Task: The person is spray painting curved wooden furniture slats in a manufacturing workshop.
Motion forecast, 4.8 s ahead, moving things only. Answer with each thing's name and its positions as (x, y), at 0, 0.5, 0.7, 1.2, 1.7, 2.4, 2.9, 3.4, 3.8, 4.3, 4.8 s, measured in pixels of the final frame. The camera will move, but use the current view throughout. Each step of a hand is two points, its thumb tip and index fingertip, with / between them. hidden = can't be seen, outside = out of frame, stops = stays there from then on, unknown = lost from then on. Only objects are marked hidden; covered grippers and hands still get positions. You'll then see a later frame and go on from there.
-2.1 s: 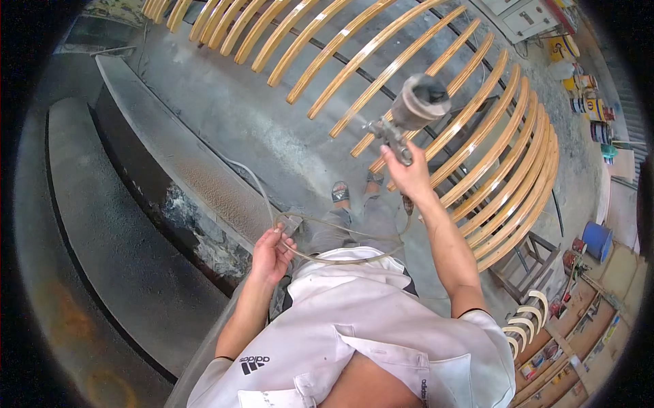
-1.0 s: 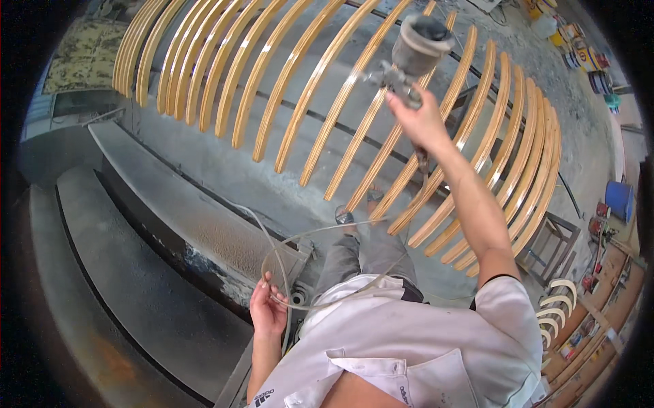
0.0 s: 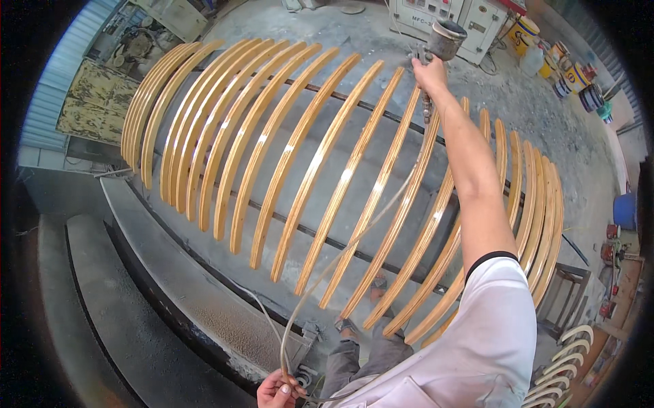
metal spray gun with paint cup: (433, 53) (402, 138) (371, 210) (347, 323) (401, 253) (453, 102) (452, 59) (440, 167) (362, 311) (363, 336) (435, 269)
translucent air hose: (298, 306) (267, 351) (266, 368) (273, 387) (270, 382) (293, 348) (326, 315) (294, 363) (294, 394) (288, 398) (293, 389)
left hand: (287, 387)/(287, 370) (271, 386)/(271, 377) (271, 393)/(272, 384) (276, 399)/(278, 393) (272, 402)/(274, 395) (294, 397)/(291, 386) (314, 400)/(309, 385) (297, 396)/(296, 388) (299, 406)/(299, 400) stops
right hand: (413, 59)/(418, 62) (384, 169)/(390, 169) (358, 251)/(365, 243) (343, 346)/(347, 337) (383, 281)/(387, 274) (431, 113)/(433, 119) (432, 64)/(436, 67) (420, 196)/(424, 197) (357, 338)/(363, 331) (357, 358)/(360, 348) (415, 297)/(418, 288)

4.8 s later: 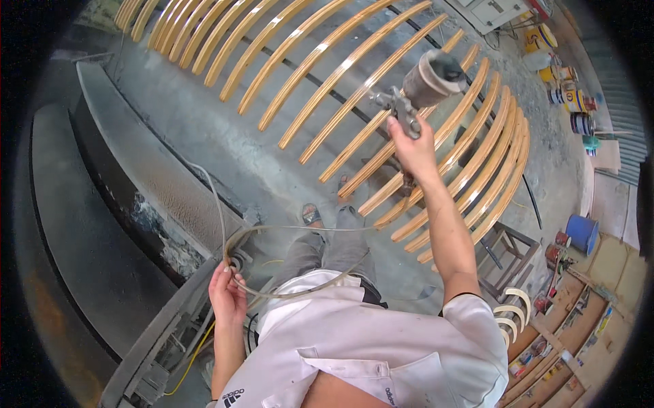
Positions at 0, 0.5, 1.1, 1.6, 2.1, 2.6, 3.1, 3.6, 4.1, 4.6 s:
metal spray gun with paint cup: (415, 97) (465, 39) (481, 16) (472, 59) (374, 172) (365, 197) (449, 130) (485, 61) (493, 32) (503, 65)
translucent air hose: (229, 244) (251, 201) (308, 154) (248, 220) (234, 270) (237, 273) (253, 254) (279, 213) (334, 169) (293, 217)
left hand: (226, 270)/(227, 262) (240, 251)/(241, 240) (279, 243)/(277, 234) (243, 263)/(243, 256) (234, 293)/(235, 288) (237, 294)/(238, 289) (248, 284)/(249, 279) (270, 271)/(270, 261) (310, 266)/(304, 259) (286, 281)/(281, 274)
right hand: (392, 120)/(394, 119) (444, 43)/(444, 49) (462, 10)/(462, 16) (454, 64)/(452, 73) (355, 204)/(359, 200) (348, 226)/(353, 218) (426, 147)/(426, 146) (467, 65)/(464, 67) (477, 26)/(475, 32) (487, 60)/(484, 65)

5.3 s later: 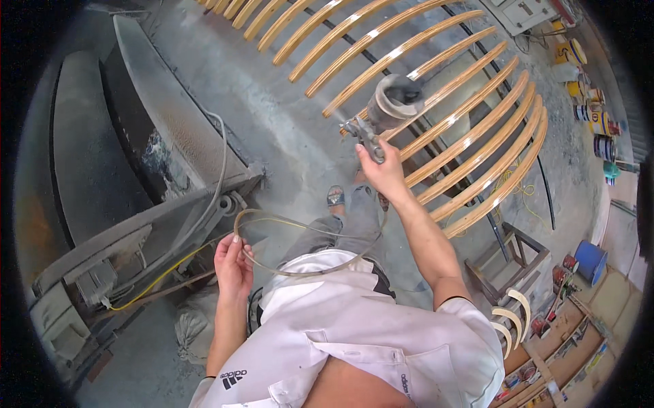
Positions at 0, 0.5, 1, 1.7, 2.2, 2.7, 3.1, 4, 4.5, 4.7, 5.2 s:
metal spray gun with paint cup: (378, 120) (405, 139) (478, 87) (527, 38) (529, 35) (498, 85) (411, 140) (470, 138) (521, 88) (530, 75) (538, 56)
translucent air hose: (240, 215) (243, 219) (263, 196) (343, 131) (367, 131) (291, 185) (264, 232) (279, 226) (310, 202) (333, 184) (392, 144)
left hand: (235, 238)/(236, 235) (239, 239)/(240, 237) (250, 229)/(250, 226) (314, 206)/(310, 201) (339, 211)/(334, 199) (278, 231)/(278, 224) (258, 262)/(258, 256) (271, 258)/(271, 251) (292, 248)/(293, 241) (311, 243)/(311, 238) (371, 232)/(364, 221)
right hand: (359, 148)/(365, 144) (383, 162)/(386, 157) (455, 97)/(456, 98) (508, 31)/(505, 36) (514, 28)/(513, 32) (480, 97)/(477, 104) (391, 166)/(396, 160) (448, 156)/(450, 152) (503, 94)/(501, 94) (514, 76)/(512, 75) (524, 47)/(521, 52)

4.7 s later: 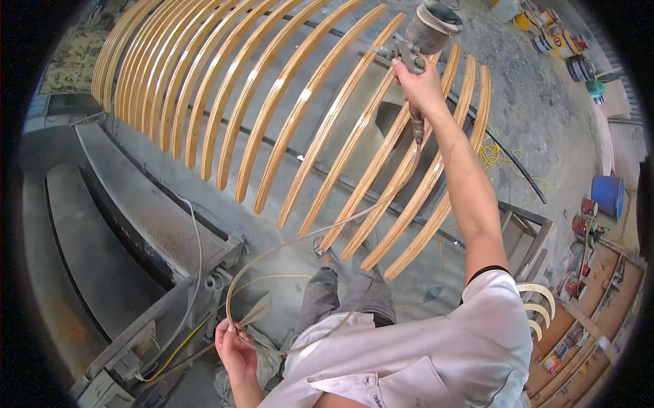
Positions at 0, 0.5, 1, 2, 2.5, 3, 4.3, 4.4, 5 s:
metal spray gun with paint cup: (418, 47) (435, 11) (434, 35) (343, 240) (380, 222) (337, 254) (468, 20) (465, 25) (407, 188)
translucent air hose: (237, 277) (266, 230) (249, 269) (255, 338) (265, 337) (263, 342) (316, 272) (310, 276) (285, 331)
left hand: (229, 328)/(230, 323) (246, 324)/(242, 315) (244, 324)/(243, 318) (257, 357)/(255, 353) (269, 358)/(267, 355) (265, 361)/(264, 357) (312, 350)/(308, 345) (307, 352)/(303, 348) (292, 365)/(289, 361)
right hand: (393, 63)/(396, 62) (413, 11)/(414, 18) (411, 51)/(413, 57) (334, 270)/(337, 256) (363, 250)/(368, 242) (334, 280)/(338, 269) (443, 22)/(445, 28) (442, 29)/(443, 35) (394, 222)/(397, 216)

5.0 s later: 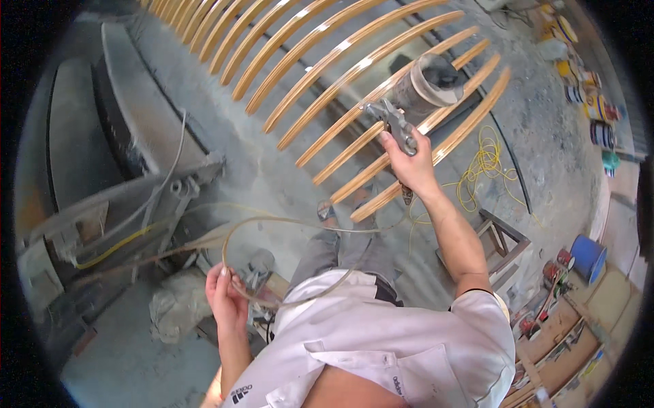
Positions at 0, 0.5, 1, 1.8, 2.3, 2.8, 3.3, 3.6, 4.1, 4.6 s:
metal spray gun with paint cup: (406, 108) (321, 178) (417, 120) (511, 41) (518, 49) (398, 152) (331, 200) (381, 189) (491, 115) (532, 67)
translucent air hose: (232, 228) (221, 264) (229, 245) (280, 175) (265, 189) (236, 250) (229, 272) (233, 265) (251, 243) (297, 199)
left hand: (225, 271)/(224, 265) (220, 289)/(219, 285) (221, 277)/(221, 273) (244, 247)/(243, 243) (243, 252)/(242, 249) (232, 277)/(232, 273) (228, 293)/(227, 290) (230, 287)/(229, 284) (236, 282)/(236, 277) (264, 274)/(262, 270)
right hand: (384, 135)/(389, 134) (316, 208)/(320, 197) (390, 147)/(396, 141) (492, 36)/(491, 40) (497, 45)/(494, 50) (377, 181)/(380, 180) (321, 225)/(326, 217) (360, 212)/(367, 207) (466, 127)/(465, 127) (512, 60)/(510, 65)

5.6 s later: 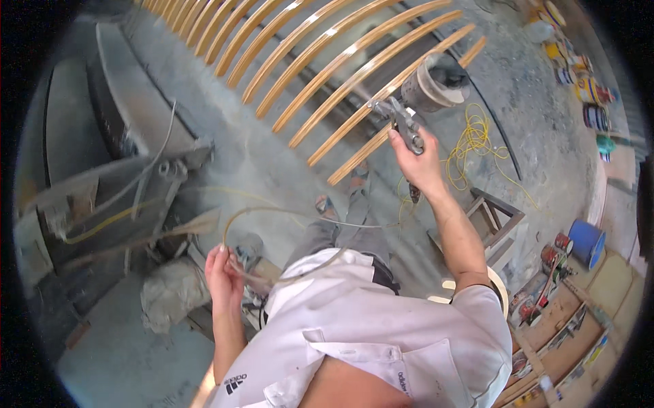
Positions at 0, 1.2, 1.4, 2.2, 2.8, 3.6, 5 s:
metal spray gun with paint cup: (414, 104) (454, 93) (483, 70) (515, 37) (430, 141) (373, 185) (526, 57)
translucent air hose: (232, 217) (238, 225) (249, 205) (288, 156) (235, 219) (228, 249) (321, 154)
left hand: (222, 251)/(222, 248) (224, 259)/(226, 257) (227, 250)/(230, 248) (252, 229)/(250, 227) (225, 251)/(226, 242) (223, 275)/(223, 266) (278, 229)/(277, 221)
right hand: (391, 133)/(396, 133) (429, 111)/(432, 112) (461, 76)/(460, 83) (497, 29)/(496, 35) (405, 165)/(408, 167) (356, 215)/(361, 207) (508, 46)/(506, 50)

